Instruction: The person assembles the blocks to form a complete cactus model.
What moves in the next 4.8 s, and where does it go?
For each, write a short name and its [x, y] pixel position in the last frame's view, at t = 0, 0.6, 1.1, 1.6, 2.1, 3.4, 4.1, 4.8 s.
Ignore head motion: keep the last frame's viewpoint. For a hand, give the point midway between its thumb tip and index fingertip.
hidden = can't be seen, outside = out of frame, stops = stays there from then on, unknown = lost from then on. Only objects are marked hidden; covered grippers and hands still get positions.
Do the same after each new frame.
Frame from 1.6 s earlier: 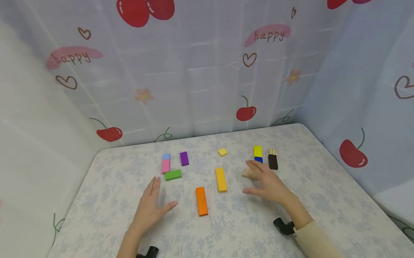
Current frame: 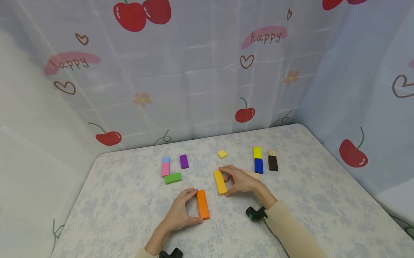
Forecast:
long orange block: [203, 204] [217, 222] [217, 224] [217, 224] hidden [218, 223] stops
long golden-yellow block: [220, 182] [215, 188] [213, 191] stops
left hand: [204, 205] [218, 221] stops
right hand: [223, 181] [218, 186] [216, 190] [215, 190] [216, 191] [218, 186] [223, 152] [224, 154]

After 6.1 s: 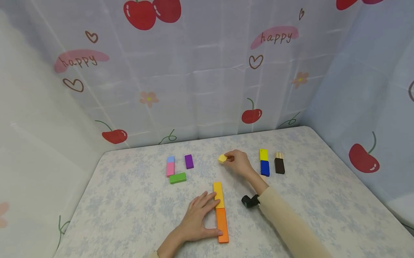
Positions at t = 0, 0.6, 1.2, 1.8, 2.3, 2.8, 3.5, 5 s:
small pale yellow cube: [222, 158] [219, 174] [216, 178] stops
beige wooden block: [259, 178] [259, 178] [259, 178] [259, 178] [259, 178] [259, 178] [257, 178] [234, 186]
right hand: [226, 159] [223, 174] [220, 178] [219, 178] [227, 175] [264, 177] [265, 180] [241, 186]

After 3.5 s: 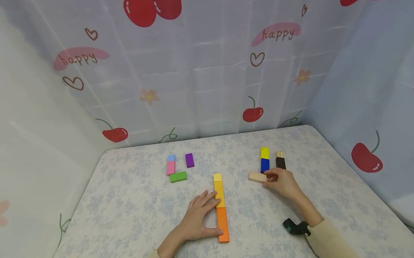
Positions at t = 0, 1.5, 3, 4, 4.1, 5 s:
beige wooden block: [257, 177] [234, 185] [232, 189] stops
right hand: [266, 179] [242, 185] [239, 189] [249, 178] [253, 174] [266, 166]

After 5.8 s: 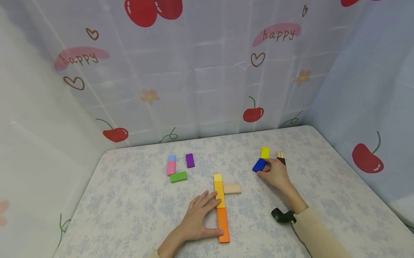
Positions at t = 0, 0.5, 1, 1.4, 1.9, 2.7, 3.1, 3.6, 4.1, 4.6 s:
dark blue block: [259, 166] [244, 169] [239, 175] stops
short bright yellow block: [265, 153] [265, 153] [265, 153] [265, 153] [265, 153] [265, 153] [265, 153] [264, 153] [260, 152] [250, 151]
right hand: [263, 166] [248, 170] [242, 176] [242, 176] [240, 177] [241, 177] [257, 162] [266, 152] [264, 154] [255, 152]

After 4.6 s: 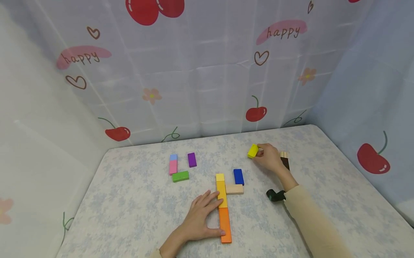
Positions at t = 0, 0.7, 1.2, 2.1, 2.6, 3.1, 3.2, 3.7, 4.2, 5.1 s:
short bright yellow block: [253, 151] [240, 160] [238, 162] stops
right hand: [258, 152] [243, 161] [242, 163] [241, 162] [241, 161] [239, 177] stops

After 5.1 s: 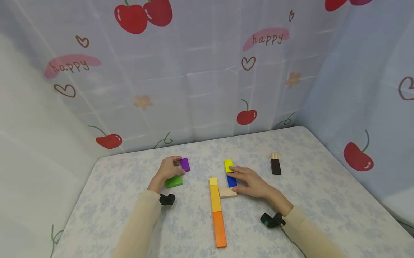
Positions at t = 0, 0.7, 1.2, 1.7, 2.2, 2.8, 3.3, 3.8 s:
purple block: [185, 165] [206, 164] [210, 169] stops
left hand: [185, 165] [206, 164] [210, 169] [210, 169] [211, 169] [212, 170] [211, 167] [215, 186]

